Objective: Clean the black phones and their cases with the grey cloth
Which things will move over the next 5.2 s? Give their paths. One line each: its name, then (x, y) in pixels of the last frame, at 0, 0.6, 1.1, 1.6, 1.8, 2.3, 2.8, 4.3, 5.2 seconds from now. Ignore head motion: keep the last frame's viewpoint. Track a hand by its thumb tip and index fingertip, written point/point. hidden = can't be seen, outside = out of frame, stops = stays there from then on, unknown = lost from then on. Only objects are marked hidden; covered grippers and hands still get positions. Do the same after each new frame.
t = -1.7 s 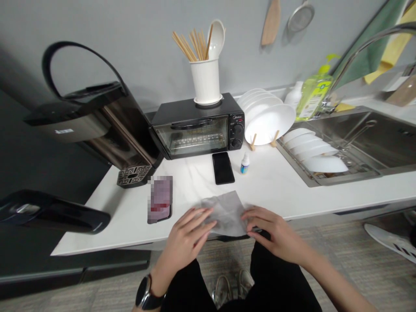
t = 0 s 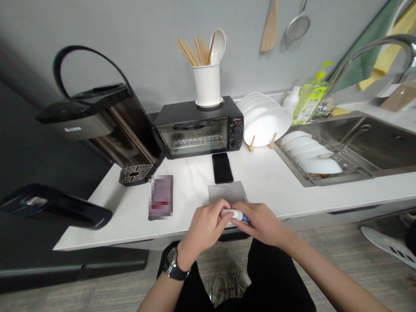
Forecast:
small white and blue spray bottle: (237, 216) (276, 213) hidden hidden hidden hidden hidden (258, 154) (258, 154)
left hand: (229, 213)/(230, 209) (216, 201)/(211, 208) (214, 194)/(209, 205) (213, 192)/(208, 205) (213, 193)/(208, 204) (213, 193)/(208, 205) (242, 216)/(232, 220) (222, 178)/(219, 157) (224, 178)/(223, 155)
right hand: (234, 221)/(233, 215) (269, 211)/(272, 218) (245, 195)/(233, 185) (242, 192)/(232, 185) (241, 192)/(233, 185) (241, 197)/(235, 192) (243, 217)/(230, 209) (231, 152)/(226, 152) (235, 151)/(223, 159)

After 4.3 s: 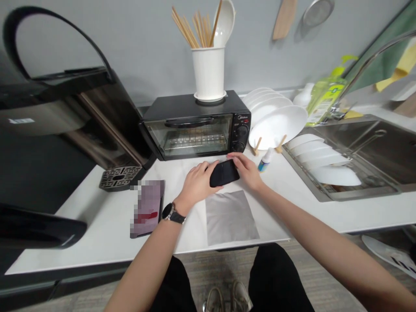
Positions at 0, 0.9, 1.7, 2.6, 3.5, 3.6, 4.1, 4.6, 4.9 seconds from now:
black phone: (224, 173) (229, 174) (225, 166) (226, 167) (227, 167) (227, 167) (221, 164) (199, 156) (219, 169)
translucent black-edged phone case: hidden hidden hidden hidden (236, 172) (236, 173) (229, 173) (232, 183) (239, 186)
left hand: (221, 187)/(219, 162) (225, 187)/(224, 160) (225, 179)/(215, 151) (228, 181)/(216, 149) (226, 179)/(220, 155) (226, 178)/(220, 155) (224, 173)/(213, 151) (204, 158)/(197, 145) (221, 177)/(215, 158)
right hand: (235, 157)/(227, 156) (239, 156)/(225, 164) (236, 157)/(230, 159) (239, 155)/(229, 155) (237, 157)/(233, 151) (237, 157)/(233, 151) (235, 157)/(231, 158) (241, 162)/(239, 158) (247, 166)/(243, 160)

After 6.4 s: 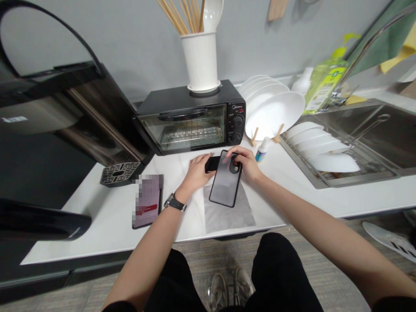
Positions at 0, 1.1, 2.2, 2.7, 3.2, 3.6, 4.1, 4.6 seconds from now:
grey cloth: (229, 214) (229, 214) (242, 184) (218, 207) (231, 187) (213, 210) (236, 191) (213, 207)
black phone: (213, 164) (206, 171) stops
translucent black-edged phone case: (226, 179) (204, 184) (222, 198) (229, 194) (222, 199) (229, 198) (224, 201) (229, 198)
left hand: (212, 170)/(213, 153) (200, 204)/(187, 180) (217, 216)/(210, 182) (216, 216)/(211, 184) (218, 217)/(213, 185) (211, 216)/(206, 182) (218, 220)/(213, 185) (211, 217)/(210, 185)
right hand: (235, 160)/(228, 157) (232, 167)/(227, 158) (229, 201)/(231, 186) (219, 231)/(213, 213) (217, 205)/(232, 183) (202, 244)/(206, 212) (238, 208)/(240, 188) (198, 244)/(205, 213)

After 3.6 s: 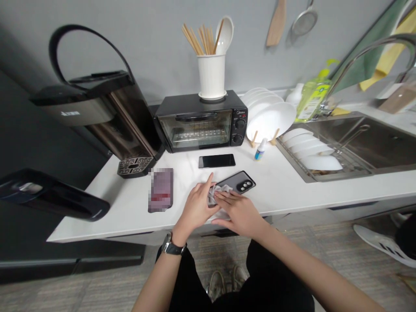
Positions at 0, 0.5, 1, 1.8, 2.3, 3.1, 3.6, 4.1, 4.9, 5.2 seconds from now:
grey cloth: (220, 194) (240, 179) (220, 192) (236, 178) (227, 194) (238, 177) (218, 194) (238, 180) (216, 195) (226, 191)
left hand: (217, 203)/(214, 172) (223, 205)/(219, 174) (217, 203)/(217, 176) (223, 204)/(222, 176) (223, 205)/(221, 178) (226, 205)/(226, 179) (219, 204)/(218, 175) (223, 204)/(220, 178) (216, 206)/(219, 178) (223, 206)/(219, 178)
right hand: (211, 222)/(213, 199) (240, 195)/(242, 179) (207, 221)/(212, 199) (222, 191)/(234, 177) (223, 216)/(222, 200) (231, 189)/(238, 177) (210, 211)/(211, 200) (239, 196)/(239, 185) (204, 218)/(210, 202) (226, 209)/(228, 195)

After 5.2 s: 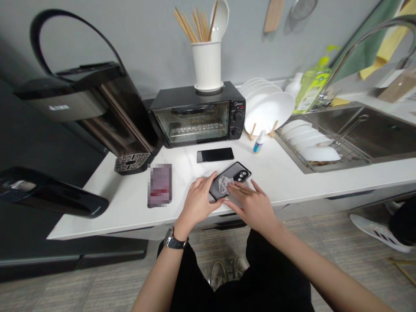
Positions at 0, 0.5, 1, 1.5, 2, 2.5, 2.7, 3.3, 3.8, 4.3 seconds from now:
grey cloth: (225, 184) (233, 171) (214, 190) (234, 176) (217, 186) (223, 189) (235, 178) (223, 178) (225, 187) (236, 172)
right hand: (225, 201)/(227, 188) (224, 185)/(233, 170) (205, 217)/(211, 198) (234, 190)/(241, 175) (202, 209)/(215, 184) (231, 203)/(230, 190) (240, 191)/(241, 177) (207, 203)/(223, 177) (226, 206)/(228, 187) (225, 189)/(235, 172)

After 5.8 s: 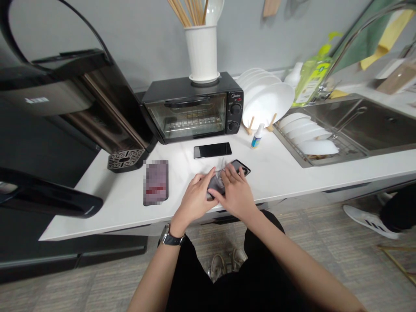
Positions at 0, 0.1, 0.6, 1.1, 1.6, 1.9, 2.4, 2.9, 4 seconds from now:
grey cloth: (222, 172) (212, 182) (232, 174) (217, 176) (226, 178) (234, 170) (212, 182) (239, 167) (237, 167)
right hand: (208, 191)/(220, 172) (201, 204)/(207, 182) (234, 187)/(235, 174) (203, 194)/(214, 174) (228, 194)/(229, 179) (232, 181)/(237, 167) (203, 201)/(204, 186) (237, 185)/(239, 171) (234, 184)/(240, 168)

